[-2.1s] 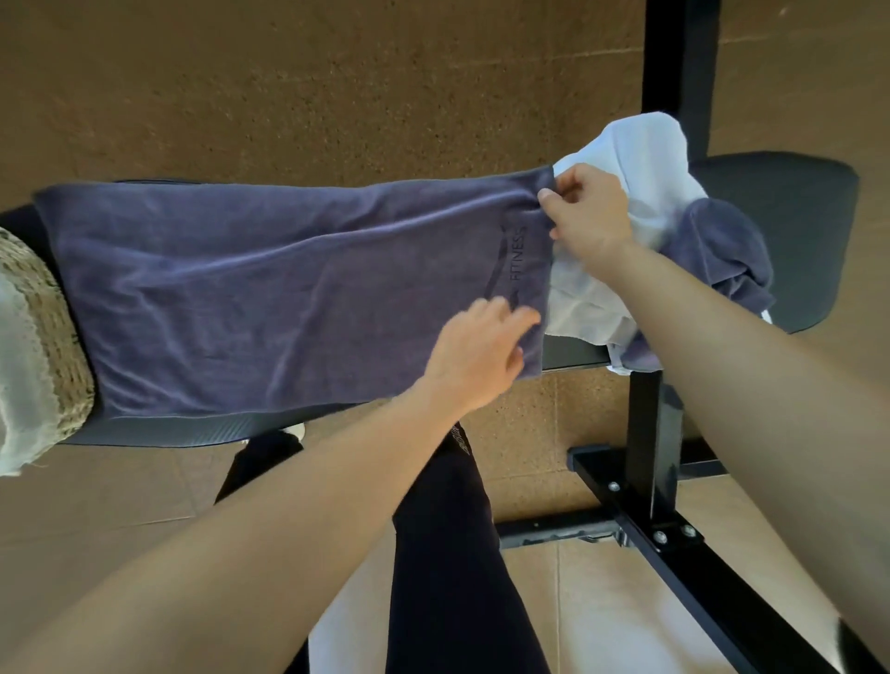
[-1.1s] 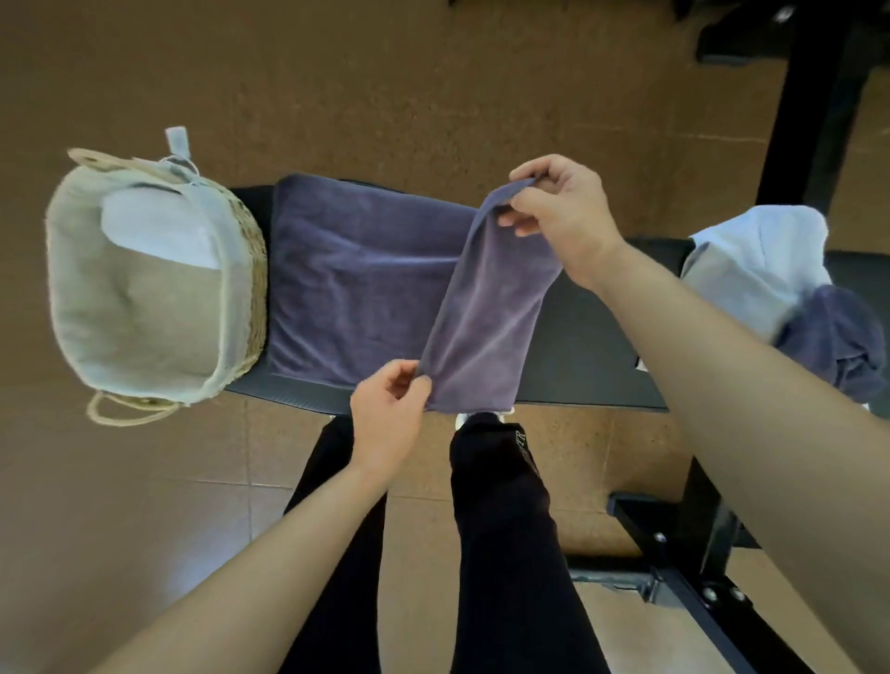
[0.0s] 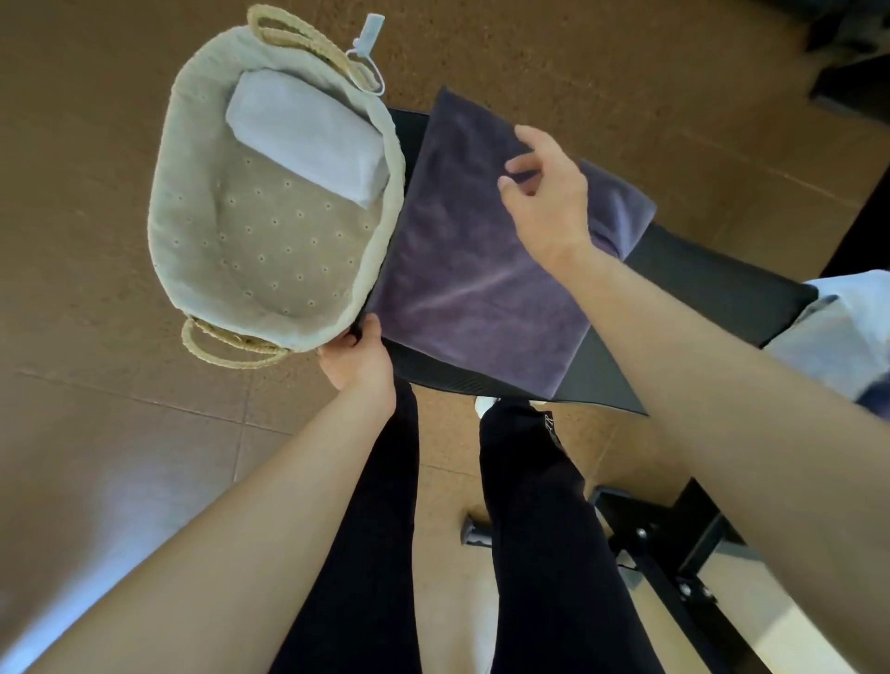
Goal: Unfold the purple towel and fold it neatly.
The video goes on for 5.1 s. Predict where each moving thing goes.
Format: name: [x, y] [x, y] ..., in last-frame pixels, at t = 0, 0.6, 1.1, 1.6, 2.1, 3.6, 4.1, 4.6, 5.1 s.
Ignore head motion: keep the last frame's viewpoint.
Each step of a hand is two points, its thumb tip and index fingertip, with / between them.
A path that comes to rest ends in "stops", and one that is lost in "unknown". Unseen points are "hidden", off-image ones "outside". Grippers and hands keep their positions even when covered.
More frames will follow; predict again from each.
purple towel: [487, 257] [504, 267] [522, 307] [522, 301] [531, 297] [553, 288] [562, 257] [556, 240] [525, 313]
left hand: [371, 315]/[355, 321] [389, 332]/[381, 337] [450, 305]/[432, 301] [452, 241]/[407, 185] [469, 204]/[471, 176] [423, 362]/[435, 352] [444, 202]/[454, 202] [509, 274]/[508, 235] [467, 361]/[470, 336]
right hand: [506, 184]/[519, 134] [544, 364]/[557, 366] [611, 313]/[634, 300] [650, 228]/[636, 221] [669, 205]/[657, 192] [633, 399]/[641, 360] [688, 259]/[678, 257] [625, 288]/[656, 241] [594, 377]/[617, 344]

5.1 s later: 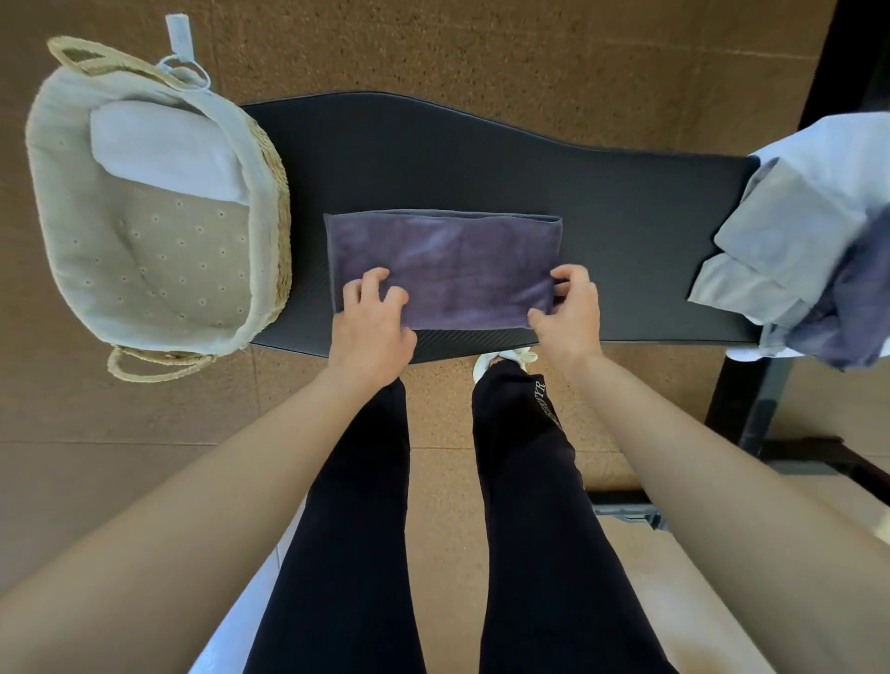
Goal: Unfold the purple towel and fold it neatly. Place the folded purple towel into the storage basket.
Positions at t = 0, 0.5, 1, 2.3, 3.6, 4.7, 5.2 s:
purple towel: [445, 268] [450, 271] [419, 266] [397, 265] [407, 289] [348, 299] [165, 249]
left hand: [399, 328]/[398, 304] [432, 310]/[427, 232] [437, 280]/[420, 237] [395, 319]/[378, 261] [339, 297]/[357, 300] [302, 296]/[280, 260] [165, 255]/[181, 256]
right hand: [535, 315]/[550, 275] [529, 310]/[529, 294] [453, 315]/[441, 248] [447, 308]/[412, 238] [483, 314]/[457, 292] [371, 335]/[384, 293] [188, 274]/[158, 226]

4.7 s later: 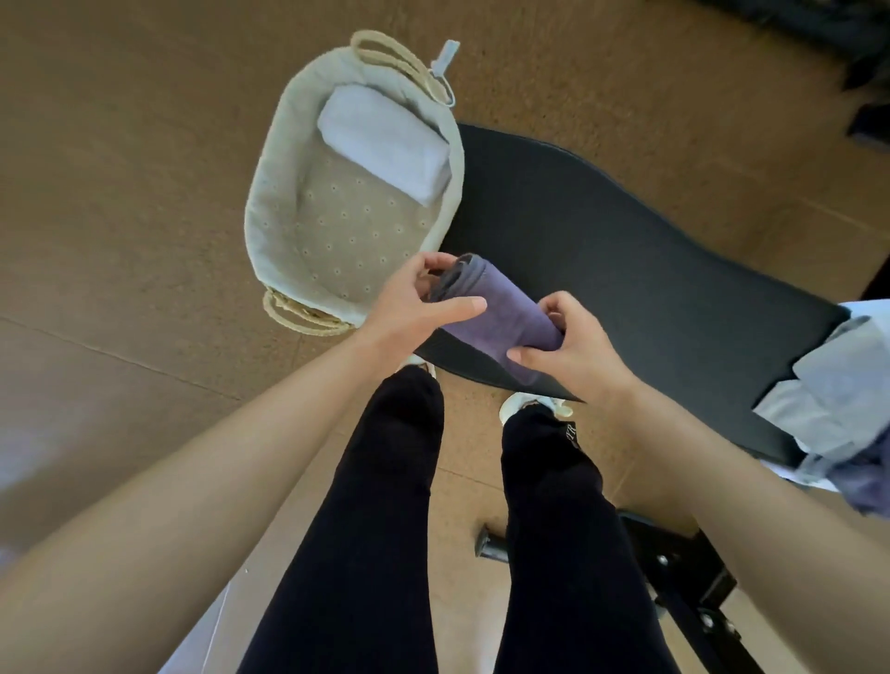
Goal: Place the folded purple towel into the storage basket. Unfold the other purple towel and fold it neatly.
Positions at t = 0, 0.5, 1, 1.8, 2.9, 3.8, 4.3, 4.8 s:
purple towel: [498, 317] [347, 219] [350, 189] [363, 192] [351, 201] stops
purple towel: [865, 475] [865, 475] [865, 475] [865, 475] [865, 475] outside outside outside
left hand: [487, 306]/[459, 266] [355, 226]/[356, 230] [361, 186]/[348, 203] [391, 232]/[353, 176] [815, 439]/[826, 448] outside outside outside
right hand: [511, 355]/[533, 322] [383, 252]/[371, 203] [404, 230]/[353, 180] [392, 235]/[352, 170] [887, 459]/outside outside outside outside

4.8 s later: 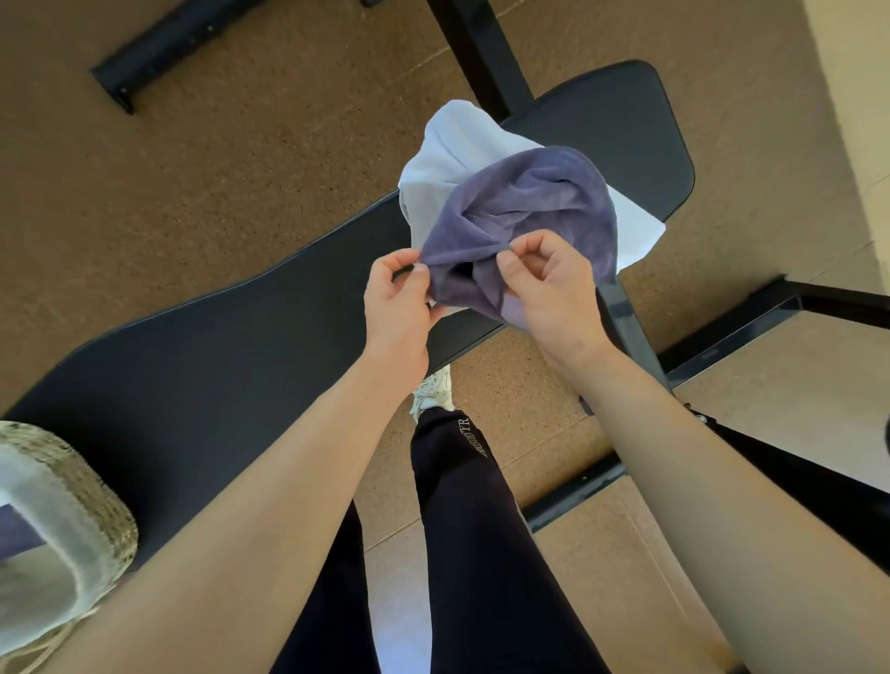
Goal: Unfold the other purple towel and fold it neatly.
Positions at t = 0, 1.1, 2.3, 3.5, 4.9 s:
purple towel: [521, 222] [298, 430] [269, 347] [311, 380] [270, 356]
left hand: [424, 273]/[424, 257] [157, 475]/[144, 489] [183, 437]/[170, 423] [151, 412]/[143, 388] [209, 432]/[169, 394]
right hand: [498, 257]/[501, 260] [390, 372]/[397, 376] [315, 345]/[305, 315] [310, 302]/[294, 252] [328, 340]/[316, 286]

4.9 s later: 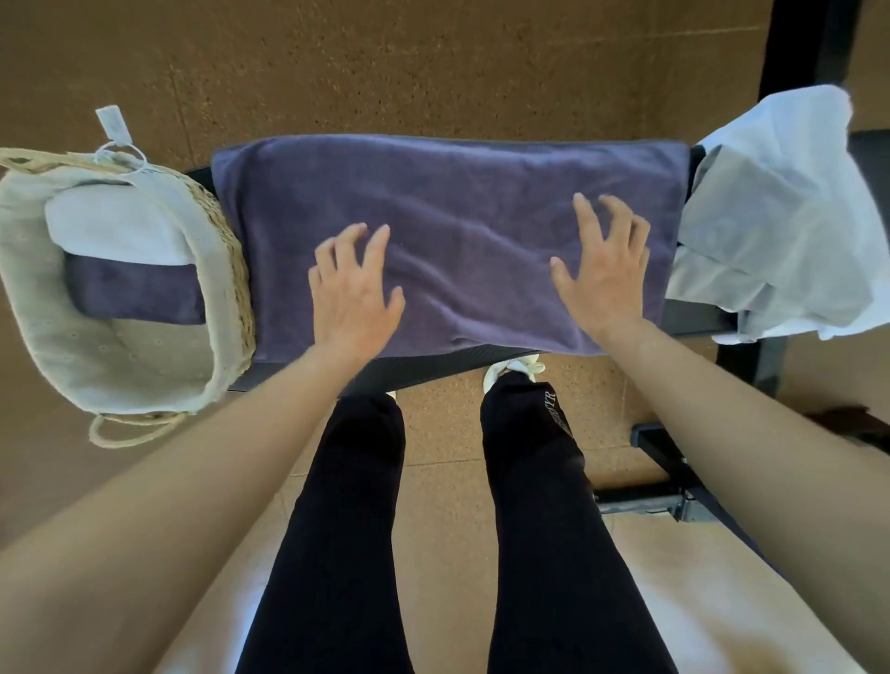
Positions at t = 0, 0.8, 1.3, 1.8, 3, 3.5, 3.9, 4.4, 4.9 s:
purple towel: [452, 247] [497, 302] [492, 303] [509, 274] [493, 236] [451, 225] [456, 233] [462, 233] [443, 236]
left hand: [394, 294]/[377, 235] [515, 311]/[518, 278] [452, 308]/[447, 274] [428, 231]/[416, 229] [351, 283]/[350, 264] [224, 77]/[216, 69] [348, 254]/[332, 195] [413, 246]/[406, 208] [657, 347]/[666, 295]
right hand: [557, 263]/[584, 203] [652, 325]/[672, 311] [694, 245]/[687, 247] [699, 178]/[695, 174] [443, 274]/[422, 205] [431, 253]/[404, 144] [445, 252]/[427, 155] [557, 190]/[576, 154] [669, 196]/[692, 179]

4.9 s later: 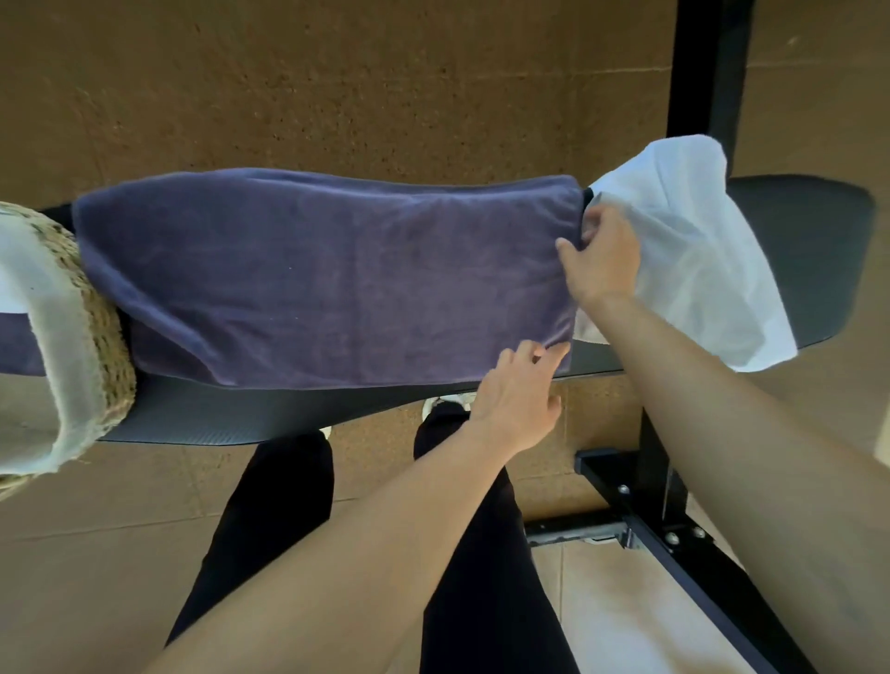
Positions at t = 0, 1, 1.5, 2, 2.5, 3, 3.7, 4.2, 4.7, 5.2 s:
purple towel: [334, 278] [290, 281] [220, 286] [200, 277] [224, 269] [288, 279] [282, 281] [288, 280] [302, 321] [270, 294]
left hand: [554, 393]/[562, 338] [372, 364]/[365, 348] [204, 348]/[210, 364] [111, 358]/[119, 350] [127, 358]/[150, 353] [194, 401]/[204, 404] [200, 248]/[154, 179] [211, 377]/[172, 365] [218, 431]/[207, 433] [152, 347]/[164, 336]
right hand: [562, 240]/[584, 222] [434, 169]/[425, 141] [224, 162]/[196, 141] [92, 162]/[69, 135] [283, 311]/[270, 251] [368, 333]/[339, 260] [335, 279]/[324, 193] [385, 329]/[426, 288] [417, 406]/[429, 392] [402, 306]/[391, 302]

